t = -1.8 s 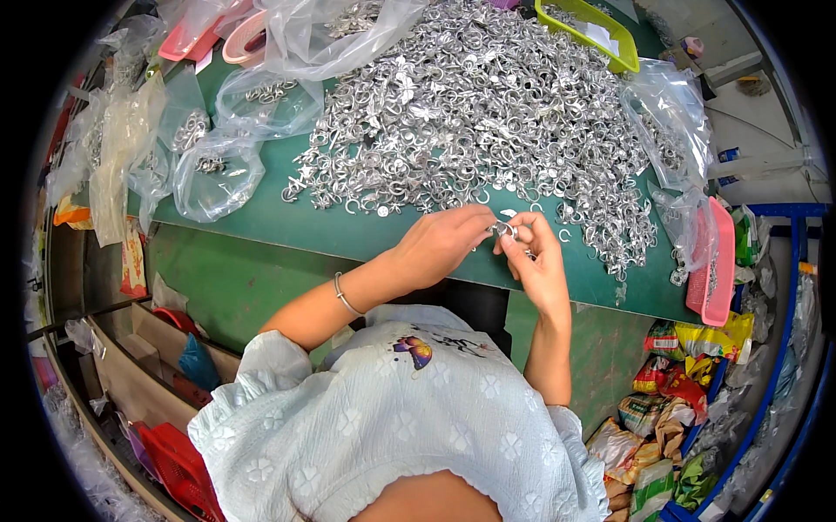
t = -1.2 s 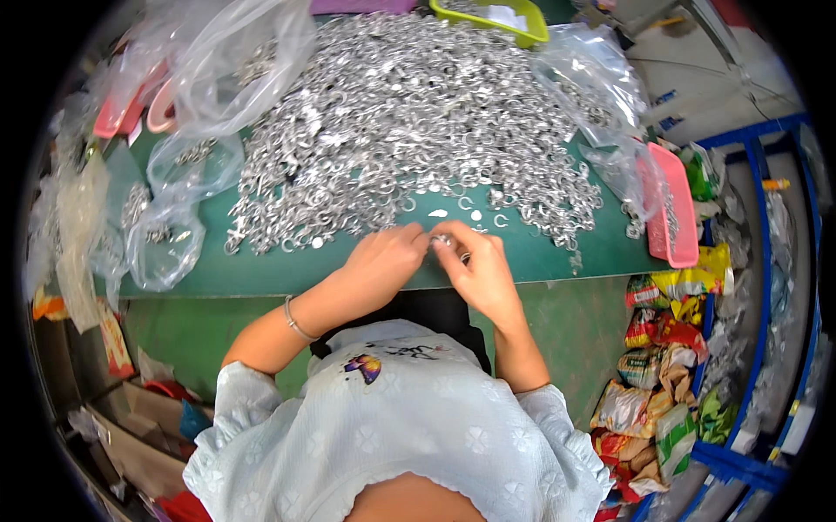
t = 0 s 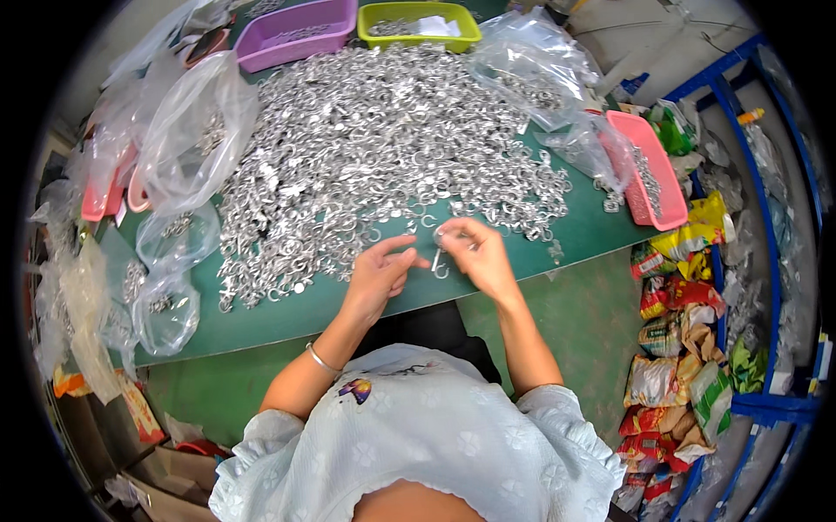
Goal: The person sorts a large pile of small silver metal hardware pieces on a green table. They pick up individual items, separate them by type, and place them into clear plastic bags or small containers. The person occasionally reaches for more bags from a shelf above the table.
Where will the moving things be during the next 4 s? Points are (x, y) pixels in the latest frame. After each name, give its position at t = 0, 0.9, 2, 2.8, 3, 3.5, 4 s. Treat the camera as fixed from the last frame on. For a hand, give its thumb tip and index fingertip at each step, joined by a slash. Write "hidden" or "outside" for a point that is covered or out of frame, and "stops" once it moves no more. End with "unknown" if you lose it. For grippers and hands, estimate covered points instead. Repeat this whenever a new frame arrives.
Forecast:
small silver ring with disc: hidden hidden hidden (387, 218) (488, 187) (567, 158) hidden
bunch of tangled silver rings: hidden hidden hidden (406, 247) (406, 247) (406, 247) (430, 226)
left hand: (413, 252)/(419, 246) (381, 236)/(376, 234) (355, 247)/(350, 223) (385, 283)/(386, 268) (377, 283)/(376, 267) (368, 281)/(362, 262) (363, 276)/(361, 254)
right hand: (449, 235)/(448, 228) (525, 179)/(521, 174) (386, 229)/(385, 212) (393, 225)/(396, 218) (493, 190)/(493, 191) (566, 166)/(564, 160) (433, 212)/(434, 210)

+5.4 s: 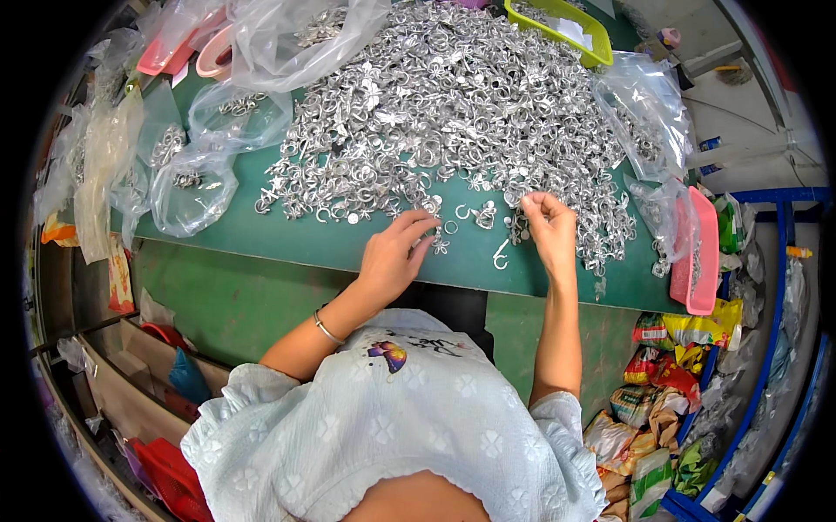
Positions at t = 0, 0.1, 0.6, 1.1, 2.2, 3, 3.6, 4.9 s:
bunch of tangled silver rings: (519, 224) (513, 224) (483, 235) (473, 236) (482, 242) (482, 244) (480, 246) (471, 250)
left hand: (432, 240)/(440, 222) (442, 246)/(451, 223) (465, 237)/(470, 227) (463, 230)/(465, 227) (472, 245)/(483, 228) (473, 258)/(473, 253) (470, 260)/(471, 255) (457, 263)/(462, 248)
right hand: (524, 200)/(521, 203) (518, 202)/(511, 210) (491, 224)/(485, 237) (487, 229)/(483, 246) (492, 242)/(492, 246) (488, 251)/(493, 249) (472, 255)/(481, 254) (460, 262)/(479, 231)

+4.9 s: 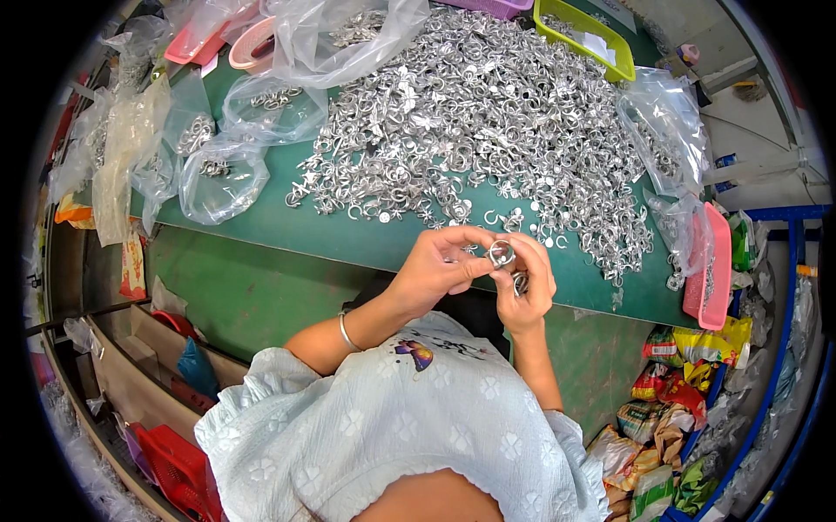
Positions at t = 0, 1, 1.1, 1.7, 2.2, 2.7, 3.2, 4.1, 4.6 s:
bunch of tangled silver rings: (502, 253) (500, 254) (501, 254) (534, 262) (514, 227) (496, 247) (521, 242) (557, 242) (554, 233)
left hand: (488, 265)/(493, 251) (490, 272)/(497, 243) (490, 272)/(498, 243) (455, 221)/(470, 206) (471, 231)/(485, 237) (475, 241)/(481, 240) (451, 233)/(457, 231) (472, 224)/(478, 208) (471, 271)/(476, 257)
right hand: (490, 263)/(510, 235) (514, 248)/(508, 250) (514, 247)/(508, 251) (547, 240)/(533, 254) (525, 217)/(511, 210) (527, 222)/(502, 216) (496, 227)/(497, 221) (572, 230)/(566, 218) (537, 218)/(541, 218)

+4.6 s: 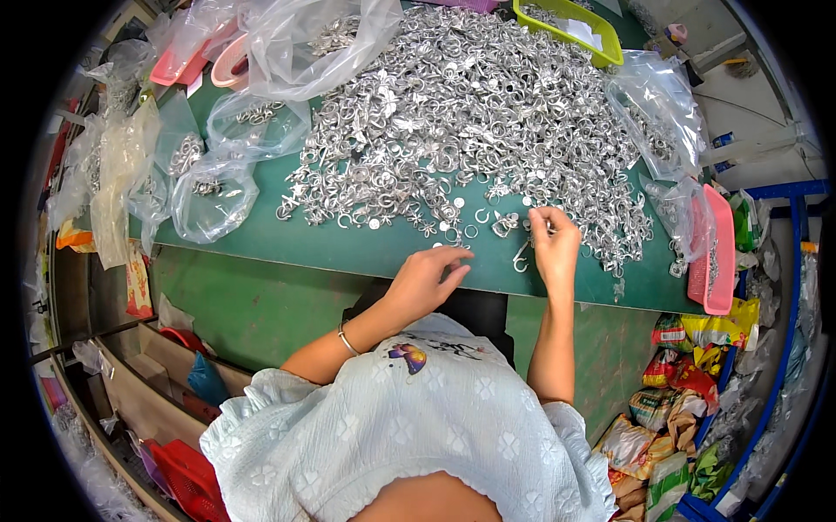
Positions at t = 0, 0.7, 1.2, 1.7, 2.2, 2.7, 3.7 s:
left hand: (464, 271)/(469, 257) (431, 242)/(431, 224) (423, 238)/(427, 222) (412, 214)/(445, 221) (426, 227)/(451, 225) (424, 251)/(436, 228) (414, 233)/(435, 226)
right hand: (529, 213)/(533, 213) (465, 218)/(469, 204) (463, 200)/(463, 190) (466, 215)/(462, 215) (470, 227)/(469, 226) (504, 215)/(511, 203) (463, 221)/(458, 223)

